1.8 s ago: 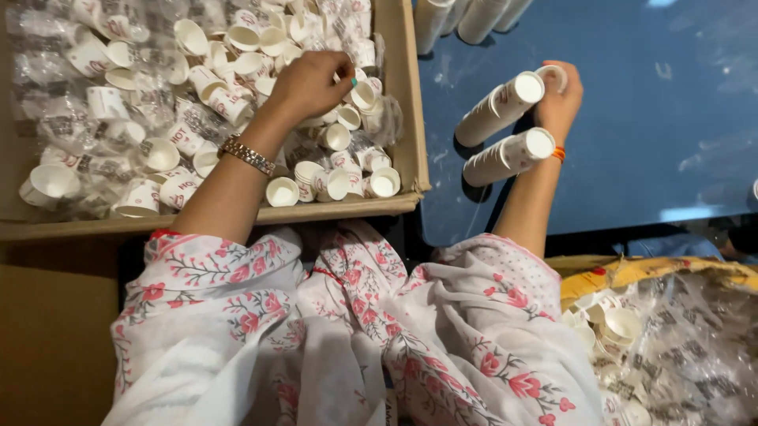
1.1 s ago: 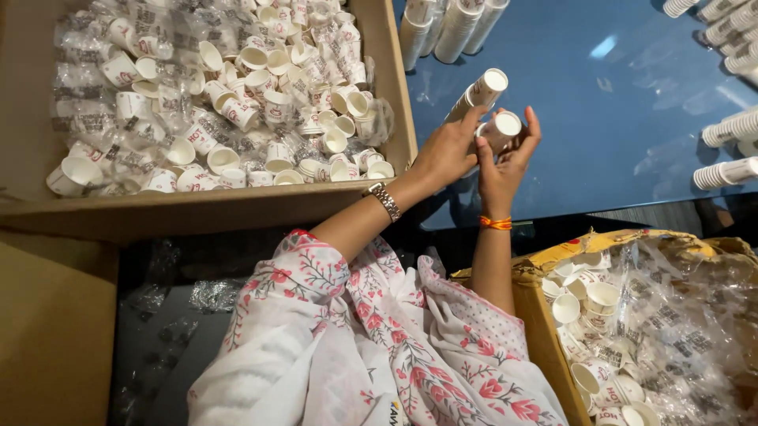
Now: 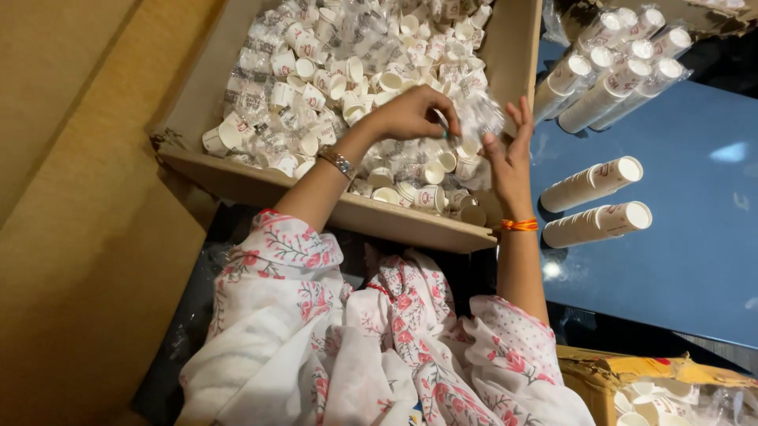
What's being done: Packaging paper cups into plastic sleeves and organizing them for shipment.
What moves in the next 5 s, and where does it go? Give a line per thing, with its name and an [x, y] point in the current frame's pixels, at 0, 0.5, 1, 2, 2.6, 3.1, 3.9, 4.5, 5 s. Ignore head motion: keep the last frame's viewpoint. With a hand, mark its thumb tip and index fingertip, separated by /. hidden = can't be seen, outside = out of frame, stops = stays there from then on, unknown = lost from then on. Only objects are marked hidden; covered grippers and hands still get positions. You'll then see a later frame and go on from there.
tall stack of paper cups: [596, 224] [596, 224] [596, 224] [596, 224] [574, 293] [553, 273] [650, 223] [650, 227] [644, 223]
clear printed plastic sleeve: [476, 118] [481, 152] [463, 128] [673, 205] [571, 295] [550, 273] [652, 222] [652, 226] [647, 223]
left hand: [448, 132]/[451, 130] [457, 148]/[472, 129] [472, 150]/[485, 143] [590, 192]/[586, 197] [588, 209]/[585, 213] [603, 203]/[595, 199] unknown
right hand: [487, 133]/[520, 101] [492, 152]/[505, 128] [480, 160]/[480, 155] [611, 222]/[603, 216] [597, 226]/[607, 220] [600, 222]/[603, 215] [601, 218]/[634, 229] [604, 224]/[638, 231] [600, 219]/[638, 230]

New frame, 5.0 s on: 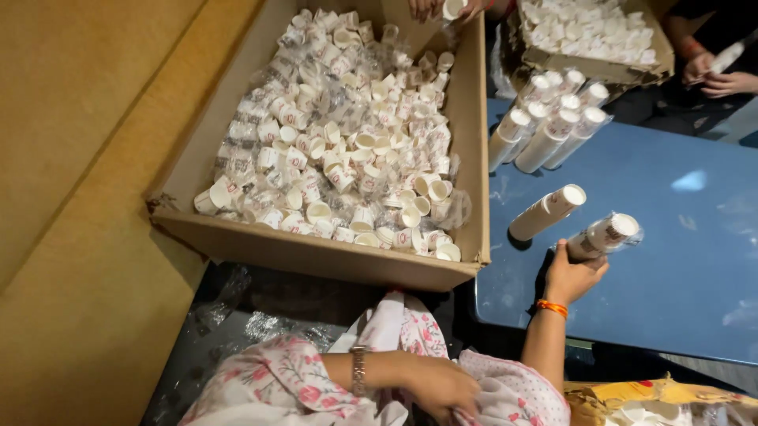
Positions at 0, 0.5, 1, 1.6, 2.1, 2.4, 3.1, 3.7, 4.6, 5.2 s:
tall stack of paper cups: [602, 237] [582, 229] stops
clear printed plastic sleeve: [604, 237] [584, 229] stops
left hand: outside/[462, 421] [413, 342]/[439, 331] [411, 223]/[435, 206] [271, 237]/[268, 214] [134, 365]/[124, 359] [151, 272]/[154, 263] [294, 292]/[292, 289] [444, 355]/[432, 316] [335, 148]/[335, 140] [400, 164]/[392, 138]
right hand: [564, 238]/[599, 244] [553, 218]/[563, 211] [368, 256]/[378, 241] [303, 329]/[307, 283] [375, 308]/[362, 287] outside [293, 346]/[284, 324] [408, 254]/[394, 253] [398, 240]/[392, 226] [412, 191]/[419, 164]

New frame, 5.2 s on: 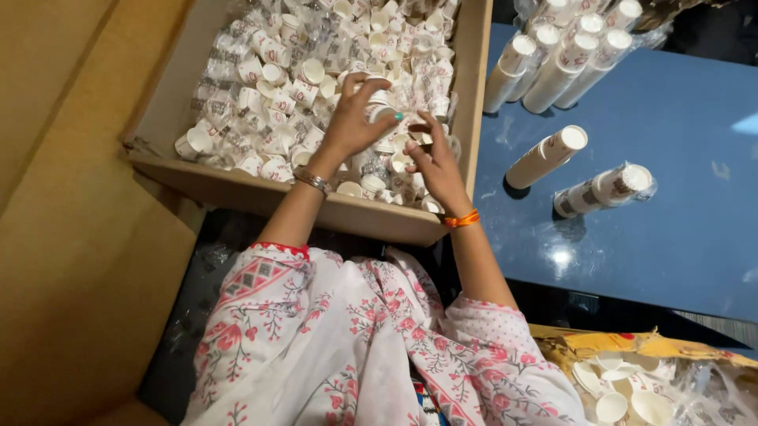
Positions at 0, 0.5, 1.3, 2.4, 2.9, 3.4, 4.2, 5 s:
clear printed plastic sleeve: hidden hidden hidden [362, 106] [352, 175] [395, 207] [444, 208] [550, 144]
few nested paper cups: [379, 104] [401, 131] hidden hidden hidden hidden hidden hidden
left hand: [392, 117]/[383, 86] [407, 128]/[410, 102] [377, 119]/[376, 113] [301, 59]/[294, 53] [401, 122]/[418, 119] [393, 168]/[408, 156] [505, 138]/[503, 157] [558, 136]/[551, 133]
right hand: [403, 147]/[412, 117] [409, 159]/[413, 118] [404, 153]/[415, 133] [422, 138]/[422, 134] [419, 140]/[418, 133] [428, 136]/[426, 135] [522, 179]/[528, 167] [582, 165]/[581, 153]

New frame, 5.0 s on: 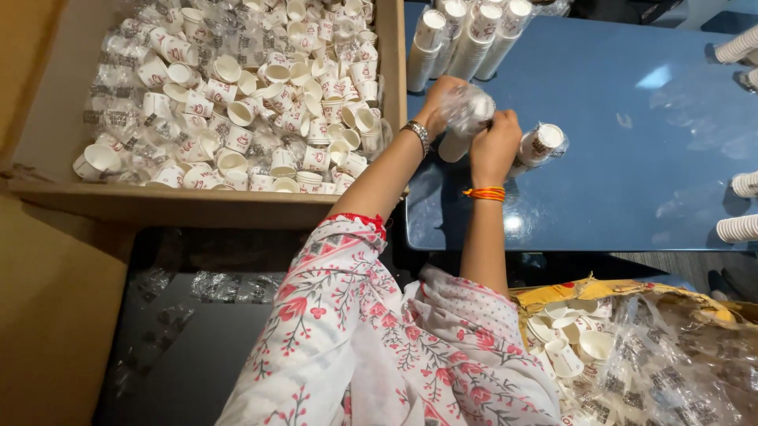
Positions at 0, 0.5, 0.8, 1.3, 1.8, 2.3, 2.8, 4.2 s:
tall stack of paper cups: [535, 147] [535, 147] [535, 147] [535, 147] [535, 147] [535, 147] [535, 147] [510, 135]
tall stack of paper cups: [464, 128] [476, 136] [402, 113] [279, 165] [279, 159] [283, 156] [280, 157] outside
clear printed plastic sleeve: [538, 147] [538, 147] [538, 147] [538, 147] [538, 147] [538, 147] [538, 147] [512, 135]
clear printed plastic sleeve: [465, 109] [488, 118] [392, 124] [254, 169] [256, 160] [267, 155] [266, 159] outside
left hand: [472, 100]/[466, 98] [473, 126]/[470, 133] [403, 67]/[407, 68] [295, 81]/[303, 89] [305, 74]/[307, 84] [331, 125]/[333, 101] [320, 115]/[320, 115] [319, 141]/[313, 135]
right hand: [494, 124]/[492, 113] [470, 140]/[474, 135] [419, 96]/[418, 85] [339, 104]/[337, 100] [310, 111]/[317, 89] [339, 107]/[351, 104] [336, 133]/[324, 95] [477, 146]/[526, 142]

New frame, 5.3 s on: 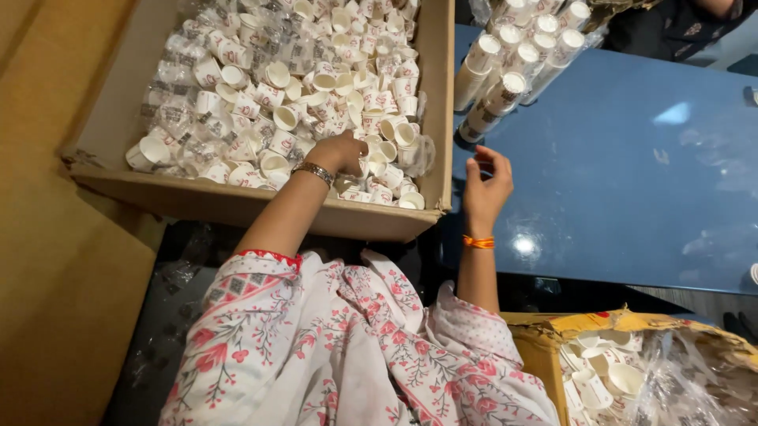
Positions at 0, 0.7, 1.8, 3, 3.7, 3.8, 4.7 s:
short stack of paper cups: hidden [397, 154] [392, 141] [403, 148] [386, 139] [389, 143] [392, 142]
left hand: [357, 168]/[365, 148] [360, 114]/[360, 109] [386, 122]/[387, 113] [367, 124]/[375, 110] [370, 151]/[372, 144] [377, 146]/[378, 138] [375, 135]/[384, 129]
right hand: [464, 161]/[478, 147] [385, 161]/[395, 145] [387, 150]/[398, 119] [394, 154]/[403, 139] [386, 169]/[405, 122] [387, 177]/[398, 127] [389, 160]/[399, 118]

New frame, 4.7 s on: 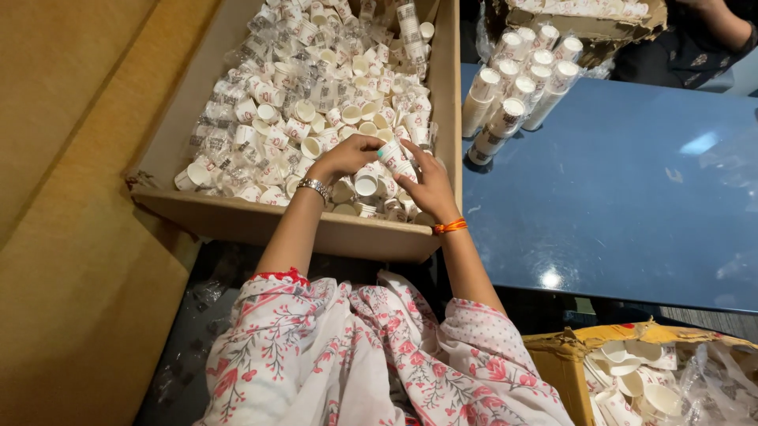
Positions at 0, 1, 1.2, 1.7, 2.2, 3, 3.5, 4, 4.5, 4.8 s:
short stack of paper cups: [398, 162] [391, 171] [406, 163] [410, 162] [413, 157] [400, 167] [401, 166] [396, 165] [400, 161] [402, 174]
left hand: [382, 156]/[391, 151] [398, 150]/[400, 120] [384, 135]/[385, 123] [379, 205]/[382, 178] [384, 199]/[382, 199] [401, 148]/[401, 164] [308, 167]/[307, 135] [308, 175]/[315, 151] [400, 144]/[403, 137] [402, 158]/[398, 170]
right hand: [396, 178]/[403, 139] [385, 188]/[394, 154] [391, 177]/[402, 146] [398, 171]/[414, 139] [400, 169]/[416, 138] [391, 175]/[410, 137] [389, 177]/[404, 142] [387, 180]/[400, 144] [394, 181]/[416, 145] [394, 189]/[413, 153]

